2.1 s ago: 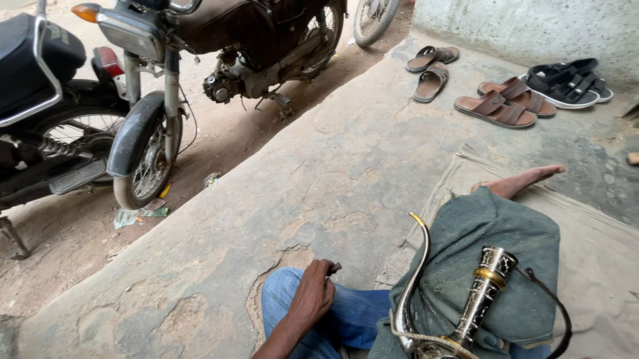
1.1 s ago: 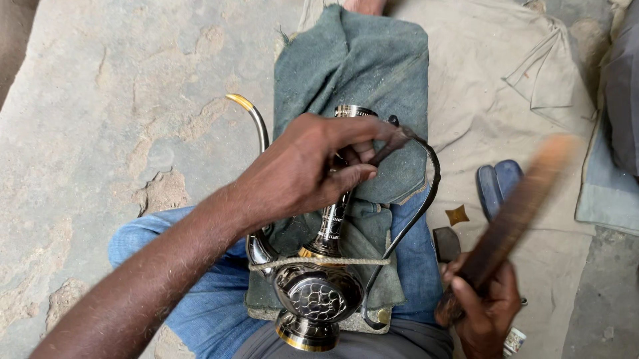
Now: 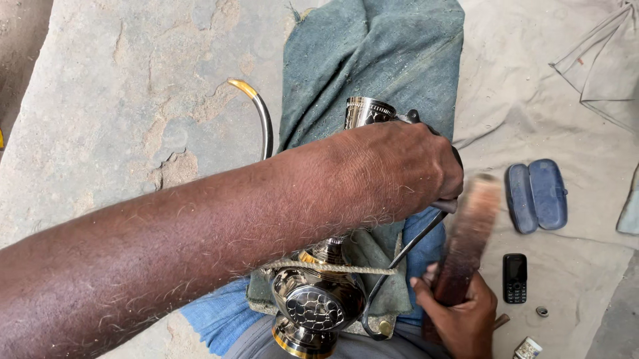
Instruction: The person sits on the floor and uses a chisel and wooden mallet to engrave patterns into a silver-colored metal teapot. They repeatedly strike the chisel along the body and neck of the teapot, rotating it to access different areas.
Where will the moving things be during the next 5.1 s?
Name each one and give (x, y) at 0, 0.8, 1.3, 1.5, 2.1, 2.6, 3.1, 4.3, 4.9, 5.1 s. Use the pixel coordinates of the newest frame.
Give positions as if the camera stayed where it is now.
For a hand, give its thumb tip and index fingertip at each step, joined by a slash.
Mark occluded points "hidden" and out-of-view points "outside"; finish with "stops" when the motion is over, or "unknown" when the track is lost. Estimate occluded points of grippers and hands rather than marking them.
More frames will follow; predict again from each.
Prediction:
small metal chisel: (442, 205) (436, 182) (407, 153) (383, 141) (346, 140) (395, 163) (430, 185) (434, 191) (428, 218) (425, 220)
wooden mallet stick: (463, 254) (568, 278) outside outside (518, 54) outside (551, 249) (600, 341) (626, 330) (634, 337)
left hand: (416, 198)/(417, 193) (416, 159)/(460, 165) (387, 174)/(413, 133) (378, 173)/(387, 125) (361, 171)/(342, 132) (386, 181)/(412, 143) (409, 167)/(456, 166) (404, 184)/(458, 168) (403, 201)/(461, 207) (400, 194)/(457, 207)
right hand: (421, 282)/(435, 274) (473, 272)/(505, 248) (556, 213)/(618, 157) (573, 195)/(604, 133) (590, 158)/(605, 92) (608, 205)/(631, 173) (461, 288)/(486, 264) (497, 311)/(531, 308) (487, 304)/(511, 302) (487, 301)/(507, 300)

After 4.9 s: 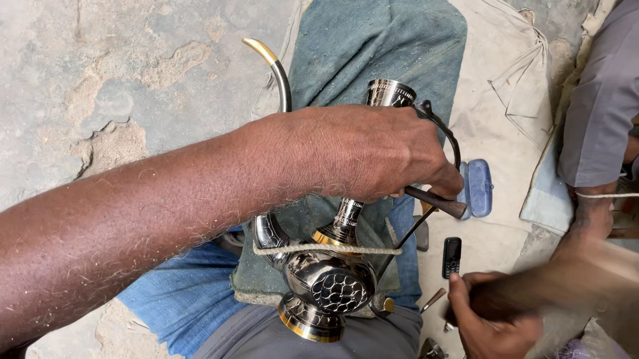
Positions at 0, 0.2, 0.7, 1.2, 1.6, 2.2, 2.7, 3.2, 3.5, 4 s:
small metal chisel: (433, 200) (430, 203) (429, 183) (413, 155) (389, 131) (352, 123) (418, 160) (433, 175) (437, 195) (432, 180)
wooden mallet stick: (549, 289) (554, 294) (545, 246) (582, 155) (556, 109) (626, 5) (630, 217) (525, 227) (576, 258) (605, 320)
left hand: (412, 185)/(462, 191) (410, 178)/(457, 192) (402, 194)/(451, 170) (395, 178)/(425, 140) (378, 159)/(393, 110) (362, 158)/(354, 119) (404, 178)/(437, 136) (408, 191)/(455, 153) (407, 194)/(460, 183) (403, 193)/(454, 175)
right hand: (448, 278)/(467, 275) (447, 276)/(464, 274) (488, 277)/(510, 272) (561, 249)/(585, 212) (568, 168)/(571, 154) (536, 88)/(541, 62) (611, 174)/(601, 160) (502, 285)/(520, 260) (493, 286)/(515, 276) (529, 291)/(558, 278)

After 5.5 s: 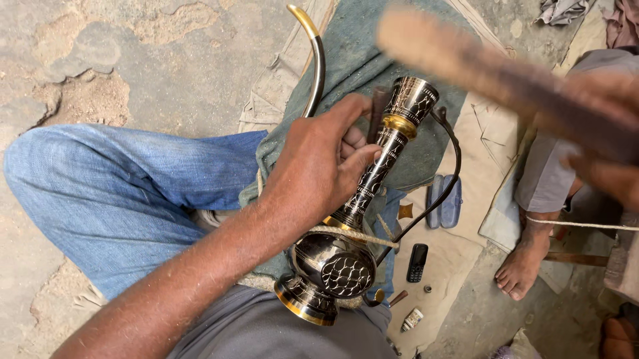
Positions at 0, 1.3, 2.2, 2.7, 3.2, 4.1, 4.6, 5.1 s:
small metal chisel: (376, 117) (433, 166) (423, 196) (411, 137) (403, 160) (367, 116) (409, 140) (420, 170)
wooden mallet stick: (514, 85) (594, 185) (595, 280) (602, 305) (549, 186) (615, 11) outside (571, 201)
left hand: (377, 152)/(376, 106) (409, 188)/(443, 156) (398, 203)/(438, 194) (395, 170)/(419, 127) (393, 179)/(422, 146) (375, 152)/(360, 117) (399, 169)/(419, 129) (401, 189)/(436, 156)
right hand: (560, 140)/(558, 124) (519, 267)/(531, 240) (506, 289)/(537, 276) (544, 275)/(562, 266) (578, 219)/(580, 189) (546, 83)/(555, 42) (567, 147)/(579, 118) (548, 271)/(576, 244)

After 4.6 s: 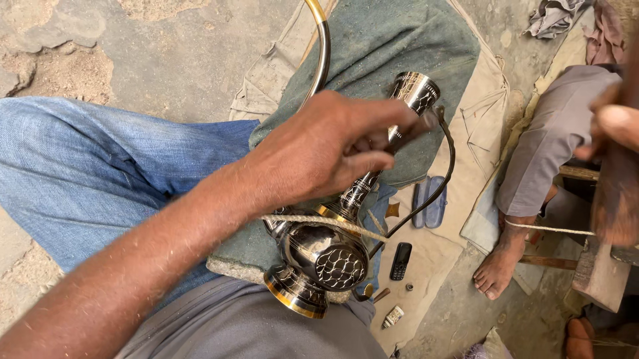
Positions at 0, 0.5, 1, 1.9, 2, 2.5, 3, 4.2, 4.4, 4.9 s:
small metal chisel: (407, 136) (417, 166) (414, 174) (379, 100) (374, 90) (375, 91) (420, 116) (421, 127) (411, 137) (420, 116)
wooden mallet stick: (619, 175) (551, 206) (602, 222) (587, 228) (613, 151) (585, 60) (630, 164) (625, 303) (545, 189) (635, 295)
left hand: (396, 164)/(418, 125) (397, 184)/(434, 153) (391, 189)/(424, 161) (380, 137)/(379, 100) (379, 132)/(371, 96) (384, 131)/(376, 94) (406, 146)/(432, 102) (402, 154)/(427, 116) (398, 156)/(418, 122) (402, 149)/(426, 99)
right hand: (550, 154)/(562, 127) (527, 272)/(553, 247) (542, 282)/(560, 264) (551, 227)/(548, 224) (540, 219)/(544, 213) (551, 157)/(557, 134) (559, 175)/(569, 173) (592, 219)/(611, 241) (551, 243)/(581, 235) (568, 239)/(590, 229)

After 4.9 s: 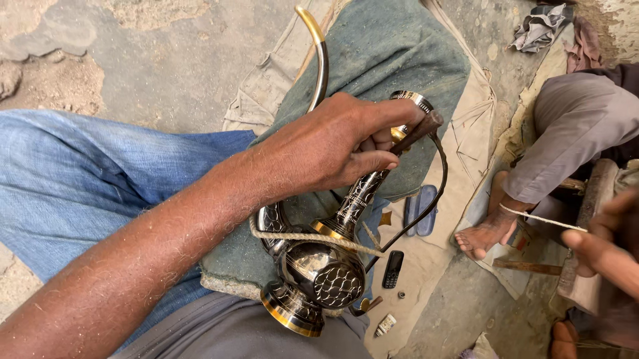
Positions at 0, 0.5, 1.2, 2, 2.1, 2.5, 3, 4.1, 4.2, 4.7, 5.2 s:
small metal chisel: (414, 135) (427, 154) (414, 118) (377, 120) (373, 120) (364, 118) (361, 116) (414, 144) (421, 139) (424, 158) (420, 163)
wooden mallet stick: (617, 304) (605, 220) (580, 280) (584, 49) (501, 64) (586, 34) (545, 43) (540, 159) (587, 240) (549, 198) (628, 199)
left hand: (397, 166)/(420, 119) (399, 176)/(431, 142) (403, 154)/(431, 115) (373, 155)/(373, 111) (373, 154)/(367, 114) (369, 154)/(353, 119) (370, 152)/(354, 126) (400, 173)/(420, 128) (399, 173)/(426, 127) (405, 180)/(443, 138) (402, 182)/(431, 153)
right hand: (554, 250)/(574, 240) (550, 248)/(568, 254) (537, 266)/(562, 252) (540, 113)/(542, 85) (532, 105)/(533, 81) (531, 90)/(534, 72) (533, 94)/(538, 83) (547, 224)/(557, 230) (547, 227)/(556, 235) (529, 250)/(544, 231) (548, 251)/(572, 239)

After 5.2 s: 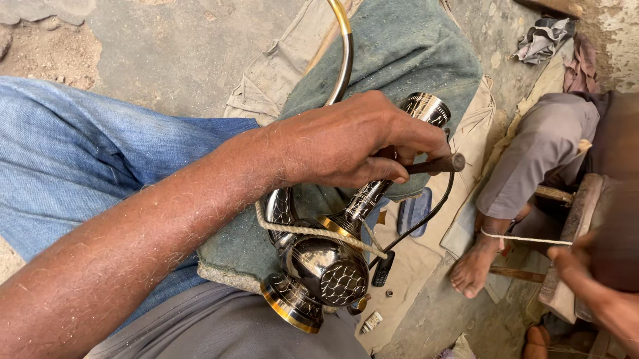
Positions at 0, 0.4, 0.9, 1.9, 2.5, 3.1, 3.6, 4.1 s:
small metal chisel: (430, 166) (436, 113) (395, 110) (423, 159) (420, 176) (418, 170) (395, 152) (384, 150)
wooden mallet stick: (617, 214) (589, 286) (600, 82) (476, 249) (488, 181) (482, 170) (479, 142) (472, 132)
left hand: (410, 183)/(442, 157) (417, 151)/(444, 109) (393, 145)/(394, 100) (399, 181)/(434, 151) (393, 185)/(432, 167) (395, 186)/(426, 157) (384, 182)/(402, 140) (377, 182)/(388, 136)
right hand: (537, 259)/(560, 250) (568, 249)/(584, 247) (541, 158)/(549, 143) (430, 269)/(446, 228) (432, 230)/(447, 207) (447, 211)/(469, 187) (469, 200)/(462, 173) (461, 201)/(460, 185)

